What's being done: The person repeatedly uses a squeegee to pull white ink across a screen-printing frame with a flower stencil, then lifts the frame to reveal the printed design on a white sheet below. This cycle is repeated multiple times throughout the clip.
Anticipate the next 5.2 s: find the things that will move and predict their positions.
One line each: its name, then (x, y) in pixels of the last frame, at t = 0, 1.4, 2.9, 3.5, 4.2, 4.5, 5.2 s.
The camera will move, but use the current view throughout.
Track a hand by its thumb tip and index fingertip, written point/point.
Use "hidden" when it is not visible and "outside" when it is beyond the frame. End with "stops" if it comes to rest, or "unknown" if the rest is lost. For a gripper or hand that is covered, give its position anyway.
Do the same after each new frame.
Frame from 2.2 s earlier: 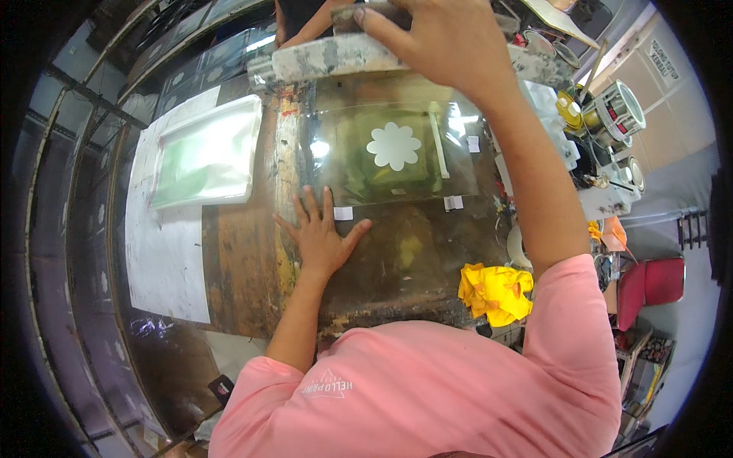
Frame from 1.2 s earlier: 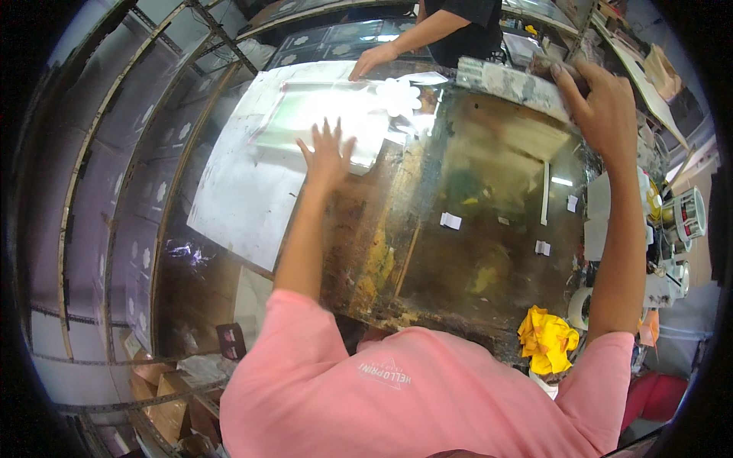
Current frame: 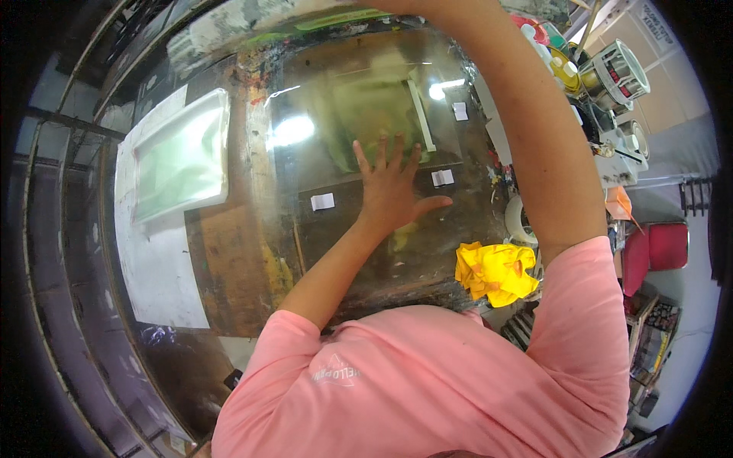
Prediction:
screen-printing frame: (321, 14) (376, 110) (358, 62) (356, 68) (377, 110) stops
wooden squeegee: hidden (391, 178) (361, 35) (354, 43) (392, 160) (362, 65) (390, 163)
clear plastic sheet: (366, 128) hidden (353, 146) (353, 146) hidden hidden hidden
left hand: (447, 203)/(416, 144) (351, 216)/(301, 180) (317, 155)/(233, 125) (297, 175)/(236, 144) (352, 222)/(303, 183) (351, 222)/(297, 181) (338, 193)/(284, 163)
right hand: outside (382, 199)/(384, 176) (332, 46)/(360, 21) (325, 51)/(357, 9) (379, 181)/(376, 157) (347, 75)/(360, 67) (375, 174)/(390, 149)

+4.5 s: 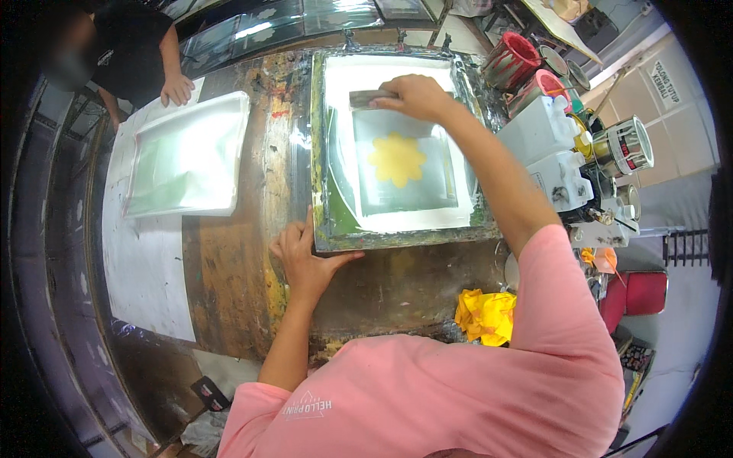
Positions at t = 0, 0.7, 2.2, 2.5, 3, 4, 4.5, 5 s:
screen-printing frame: (401, 149) (413, 154) (422, 65) (420, 51) (397, 57) (391, 67) (418, 91) (403, 151)
wooden squeegee: (392, 98) (418, 210) (428, 23) (426, 8) hidden hidden hidden (409, 222)
clear plastic sheet: hidden hidden (173, 185) (84, 225) (84, 225) hidden hidden hidden
clear plastic sheet: hidden hidden hidden (183, 161) (340, 159) (385, 173) (403, 198) (403, 198)
left hand: (359, 256)/(311, 207) (358, 230)/(304, 189) (188, 187)/(159, 180) (224, 189)/(208, 175) (365, 224)/(332, 179) (455, 259)/(442, 194) (377, 173)/(331, 132) (360, 249)/(315, 209)
right hand: (376, 106)/(388, 100) (401, 219)/(420, 197) (422, 24)/(453, 15) (423, 13)/(451, 3) (411, 10)/(450, 19) outside/(452, 2) (407, 47)/(444, 27) (393, 239)/(403, 218)

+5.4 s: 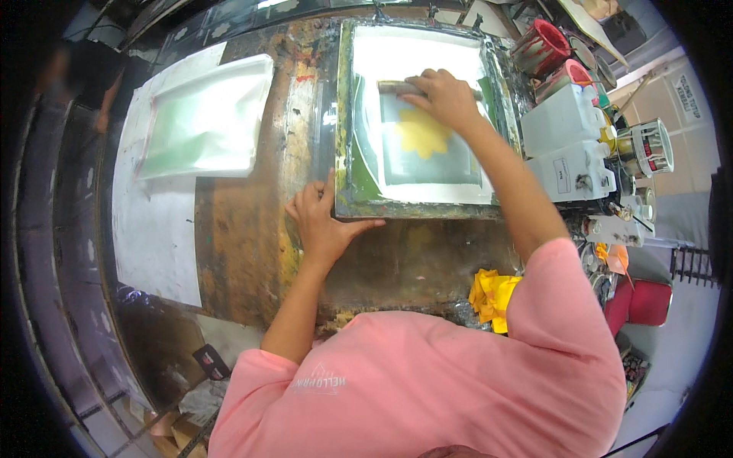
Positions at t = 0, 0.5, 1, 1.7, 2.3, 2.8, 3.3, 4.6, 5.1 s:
screen-printing frame: (424, 119) (425, 118) (460, 105) (473, 4) (441, 6) (439, 5) (452, 3) (445, 28) (448, 78)
wooden squeegee: (421, 88) (430, 119) (469, 96) (469, 29) outside outside outside hidden (498, 55)
clear plastic sheet: (431, 167) (431, 167) (431, 167) (434, 126) (204, 125) (169, 142) (169, 142) hidden hidden
clear plastic sheet: hidden hidden hidden hidden hidden hidden (198, 133) (418, 144) (443, 204)
left hand: (379, 225)/(333, 170) (377, 220)/(331, 168) (375, 154)/(301, 101) (359, 127)/(333, 100) (157, 169)/(139, 163) (243, 151)/(232, 127) (259, 126)/(258, 123) (461, 232)/(449, 169) (387, 136)/(347, 100)
right hand: (403, 99)/(414, 87) (410, 131)/(421, 116) (439, 106)/(470, 87) outside outside outside outside outside (444, 56)/(477, 27)

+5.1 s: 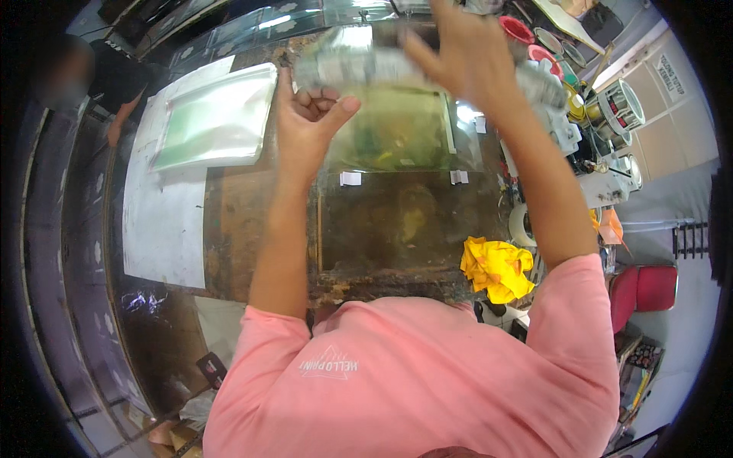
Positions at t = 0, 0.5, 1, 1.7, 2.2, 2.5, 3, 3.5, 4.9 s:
screen-printing frame: (412, 61) (410, 112) (408, 111) (428, 86) (451, 19) (450, 2) (425, 9) (394, 0) (401, 3)
wooden squeegee: (447, 37) (418, 166) (406, 62) (421, 97) outside outside outside outside hidden
clear plastic sheet: (399, 128) (399, 128) (399, 128) (399, 128) (413, 118) (408, 100) (227, 123) (147, 147) hidden
clear plastic sheet: hidden hidden hidden hidden hidden hidden hidden (215, 119) (402, 124)
left hand: (368, 109)/(338, 91) (369, 203)/(332, 166) (370, 204)/(327, 156) (347, 139)/(301, 110) (371, 169)/(334, 145) (323, 111)/(312, 92) (178, 159)/(167, 151) (250, 149)/(237, 130) (457, 205)/(442, 152)
right hand: (403, 42)/(430, 20) (400, 176)/(408, 159) (386, 69)/(397, 65) (399, 110)/(419, 92) outside outside outside outside outside

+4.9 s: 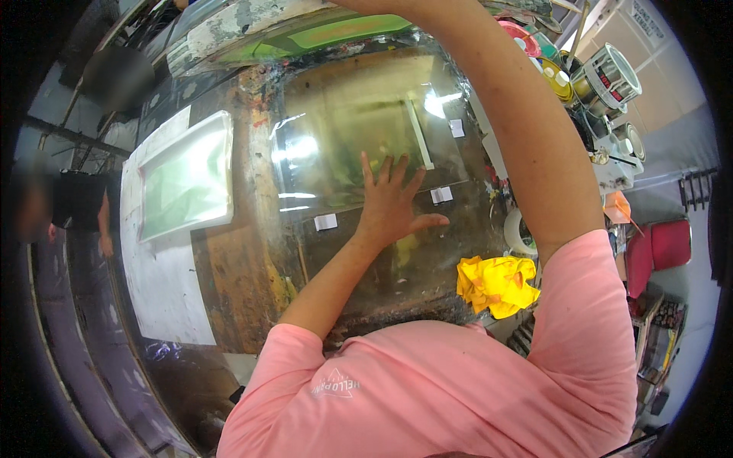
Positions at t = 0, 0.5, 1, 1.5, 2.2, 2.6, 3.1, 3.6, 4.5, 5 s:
screen-printing frame: (315, 25) (336, 22) (326, 31) (325, 41) (369, 129) (370, 128) (365, 125) (337, 91) (327, 45) (317, 32)
wooden squeegee: hidden hidden hidden hidden (393, 183) (354, 70) (392, 182) (358, 51) (320, 2) outside
clear plastic sheet: (366, 151) (363, 154) (362, 157) (353, 167) (353, 167) (353, 167) (353, 167) (353, 167) (175, 204) (87, 301)
left hand: (445, 223)/(420, 167) (445, 219)/(419, 166) (445, 219)/(421, 166) (338, 145)/(290, 127) (354, 239)/(307, 201) (354, 239)/(299, 197) (350, 230)/(297, 195) (339, 198)/(267, 161) (176, 229)/(157, 226) (226, 197)/(204, 177)
right hand: outside outside outside (307, 17)/outside (381, 197)/(381, 177) (345, 85)/(352, 76) (377, 192)/(390, 170) (329, 62)/(361, 42) (303, 7)/outside outside

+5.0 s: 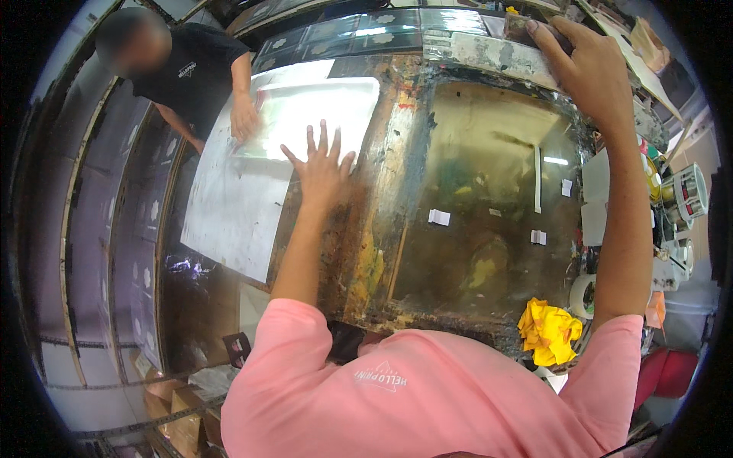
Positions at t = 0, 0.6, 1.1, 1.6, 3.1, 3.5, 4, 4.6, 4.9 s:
screen-printing frame: (521, 63) (518, 64) (524, 76) (516, 79) (501, 160) (502, 155) (506, 154) (526, 71) (527, 55)
wooden squeegee: (536, 32) (538, 34) hidden hidden (507, 180) (505, 109) (510, 211) (543, 44) (543, 26)
clear plastic sheet: hidden (312, 123) (477, 172) (488, 179) hidden hidden hidden (496, 172) (498, 155)
left hand: (346, 154)/(333, 127) (331, 135)/(329, 131) (506, 243)/(489, 182) (537, 261)/(530, 198) (448, 248)/(420, 197) (454, 243)/(420, 186) (458, 225)/(421, 177) (467, 228)/(426, 180) (436, 157)/(419, 129)
right hand: (534, 32)/(552, 33) (530, 31)/(554, 39) (528, 27)/(553, 45) (530, 13)/(553, 30) (488, 194)/(496, 177) (490, 115)/(499, 110) (497, 215)/(514, 202) (532, 42)/(555, 47) (534, 22)/(550, 26)

